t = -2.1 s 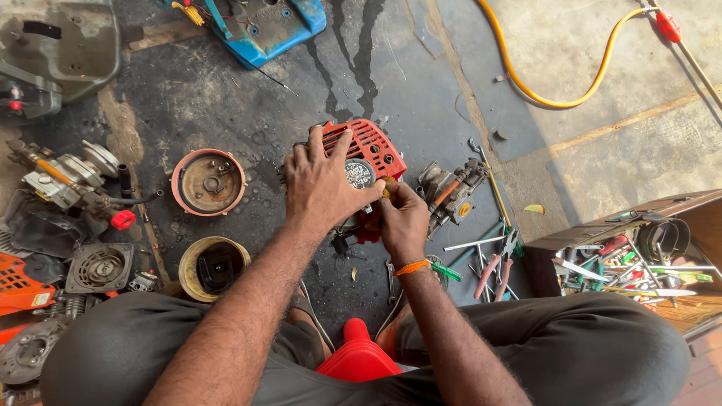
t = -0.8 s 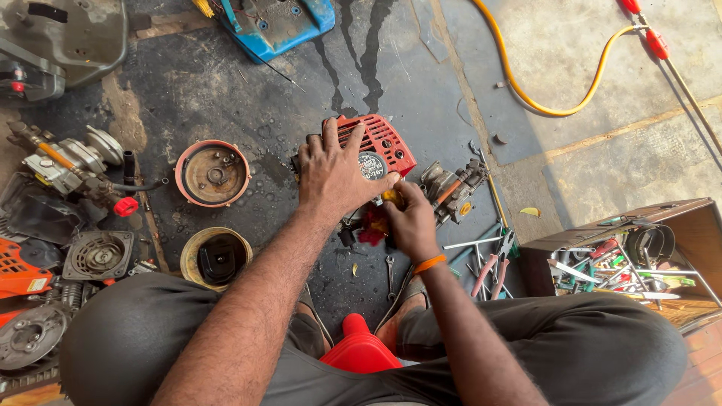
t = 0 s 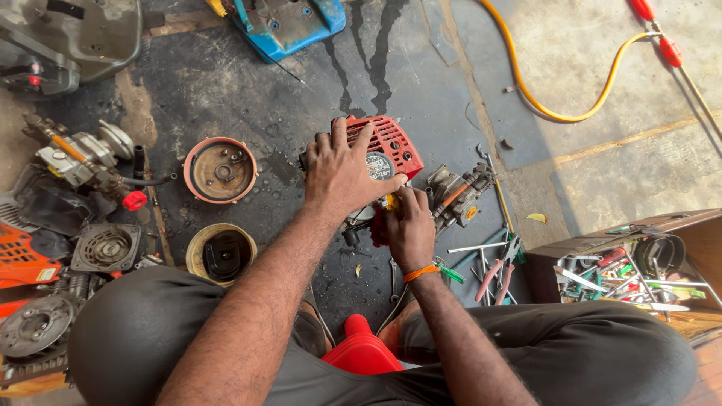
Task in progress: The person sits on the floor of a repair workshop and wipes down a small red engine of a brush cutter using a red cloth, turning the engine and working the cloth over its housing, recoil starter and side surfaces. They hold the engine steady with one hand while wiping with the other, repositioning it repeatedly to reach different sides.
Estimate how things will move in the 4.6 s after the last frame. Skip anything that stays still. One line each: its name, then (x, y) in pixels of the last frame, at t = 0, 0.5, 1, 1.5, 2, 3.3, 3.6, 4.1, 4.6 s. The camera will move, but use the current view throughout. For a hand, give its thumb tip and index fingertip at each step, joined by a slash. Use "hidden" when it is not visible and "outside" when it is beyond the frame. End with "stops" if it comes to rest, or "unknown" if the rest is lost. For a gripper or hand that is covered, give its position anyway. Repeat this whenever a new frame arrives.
red and yellow cloth: (381, 221) (415, 213) (392, 229) (378, 230) (402, 218) (376, 230) (362, 231) (367, 219) (381, 225)
right hand: (390, 210)/(398, 189) (422, 186)/(421, 193) (346, 243)/(349, 230) (376, 205)/(392, 195) (403, 195)/(414, 191) (377, 227)/(385, 210) (366, 244)/(369, 208) (366, 234)/(374, 211) (389, 230)/(384, 213)

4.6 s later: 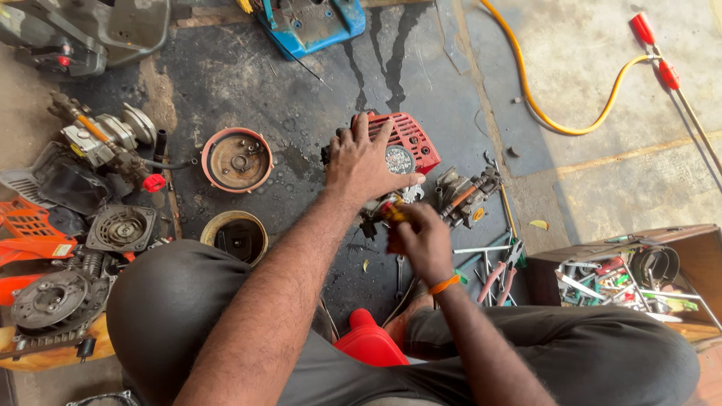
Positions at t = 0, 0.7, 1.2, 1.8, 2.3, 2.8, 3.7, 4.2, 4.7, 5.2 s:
red and yellow cloth: (394, 220) (404, 251) (376, 227) (429, 225) (402, 217) (399, 222) (366, 244) (391, 227) (384, 236) (397, 250)
right hand: (401, 224)/(397, 209) (411, 231)/(413, 224) (369, 244)/(372, 211) (444, 207)/(444, 205) (403, 232)/(401, 217) (385, 237)/(391, 218) (377, 241)/(375, 225) (386, 235)/(393, 218) (386, 234)/(392, 216) (412, 234)/(402, 228)

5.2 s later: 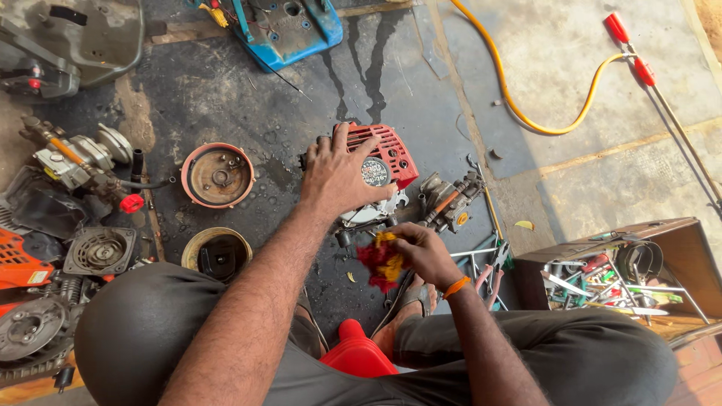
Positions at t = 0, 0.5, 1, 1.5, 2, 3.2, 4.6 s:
small red engine: (370, 175) (371, 177) (361, 176) (361, 176) (361, 176) (376, 195) (374, 195)
red and yellow cloth: (381, 259) (409, 287) (482, 265) (471, 221) (417, 195) (410, 184) (396, 218)
left hand: (395, 196)/(374, 135) (401, 184)/(361, 119) (427, 210)/(432, 235) (466, 220)/(483, 225) (410, 188)/(424, 207) (396, 171)/(377, 169) (410, 187)/(375, 164)
right hand: (396, 242)/(386, 237) (395, 258)/(389, 262) (496, 215)/(481, 221) (464, 234)/(475, 212) (413, 207)/(419, 184) (404, 194)/(409, 182) (404, 215)/(411, 194)

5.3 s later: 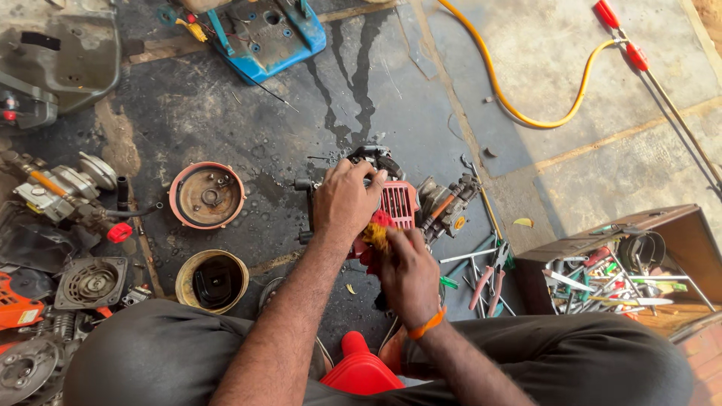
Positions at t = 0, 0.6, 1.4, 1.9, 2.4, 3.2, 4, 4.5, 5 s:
small red engine: (377, 205) (372, 206) (375, 211) (374, 208) (377, 207) (355, 225) (365, 224) (361, 221) (369, 202)
red and yellow cloth: (376, 239) (413, 168) (397, 179) (391, 178) (407, 180) (378, 210) (410, 219) (374, 201) (386, 192)
left hand: (383, 176)/(368, 179) (384, 173)/(369, 175) (406, 179)/(386, 162) (369, 156)/(359, 150) (367, 157)/(357, 142) (337, 182)/(339, 178) (352, 174)/(345, 185) (345, 165)/(340, 177) (366, 144)/(356, 161)
right hand: (382, 251)/(388, 231) (410, 179)/(418, 172) (390, 210)/(390, 190) (389, 204)/(387, 183) (412, 207)/(406, 187) (385, 213)/(386, 198) (417, 230)/(413, 217) (378, 229)/(373, 209) (382, 215)/(386, 190)

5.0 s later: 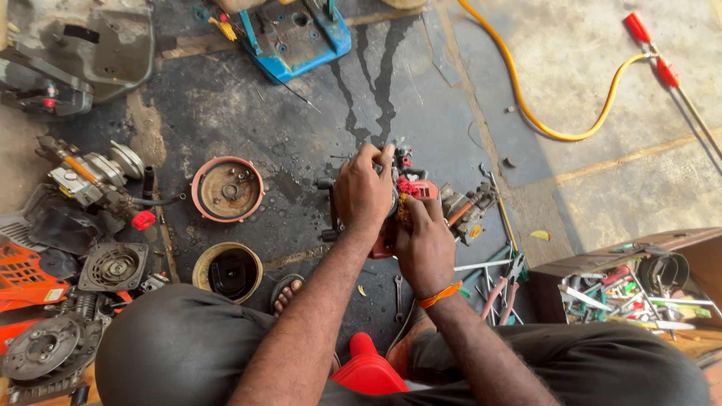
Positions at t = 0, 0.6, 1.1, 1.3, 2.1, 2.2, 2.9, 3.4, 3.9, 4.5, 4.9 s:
red and yellow cloth: (405, 197) (383, 234) (453, 227) (427, 213) (428, 217) (406, 225) (423, 248) (412, 252) (453, 262) (436, 203) (430, 201)
right hand: (400, 220)/(406, 195) (383, 257)/(380, 224) (460, 213)/(455, 202) (426, 224)/(433, 209) (422, 211)/(434, 208) (401, 227)/(409, 217) (417, 249)/(431, 248) (420, 244)/(425, 245) (449, 238)/(453, 232) (430, 223)/(440, 208) (417, 224)/(435, 204)

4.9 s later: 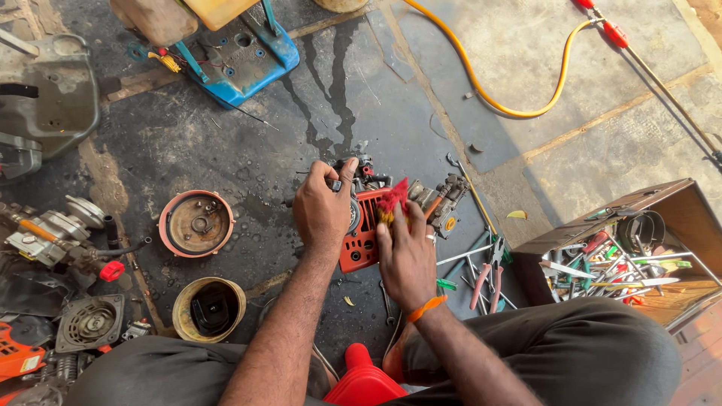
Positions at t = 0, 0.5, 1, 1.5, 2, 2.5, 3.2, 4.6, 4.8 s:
small red engine: (361, 221) (363, 217) (361, 217) (363, 211) (350, 215) (368, 207) (378, 220) (367, 224) (373, 212)
red and yellow cloth: (393, 203) (401, 197) (397, 187) (408, 240) (395, 186) (389, 166) (399, 179) (387, 164) (385, 155)
left hand: (355, 164)/(335, 186) (352, 164)/(333, 186) (353, 160)/(332, 185) (346, 155)/(328, 176) (298, 210)/(311, 217) (368, 247)/(355, 247) (323, 209)/(335, 220) (377, 262)/(357, 186) (381, 254)/(371, 167)
right hand: (383, 229)/(399, 204) (390, 206)/(405, 196) (388, 192)/(399, 185) (419, 199)/(401, 205) (364, 233)/(386, 193) (405, 242)/(394, 166) (418, 247)/(407, 186) (400, 223)/(393, 167) (407, 214)/(394, 158)

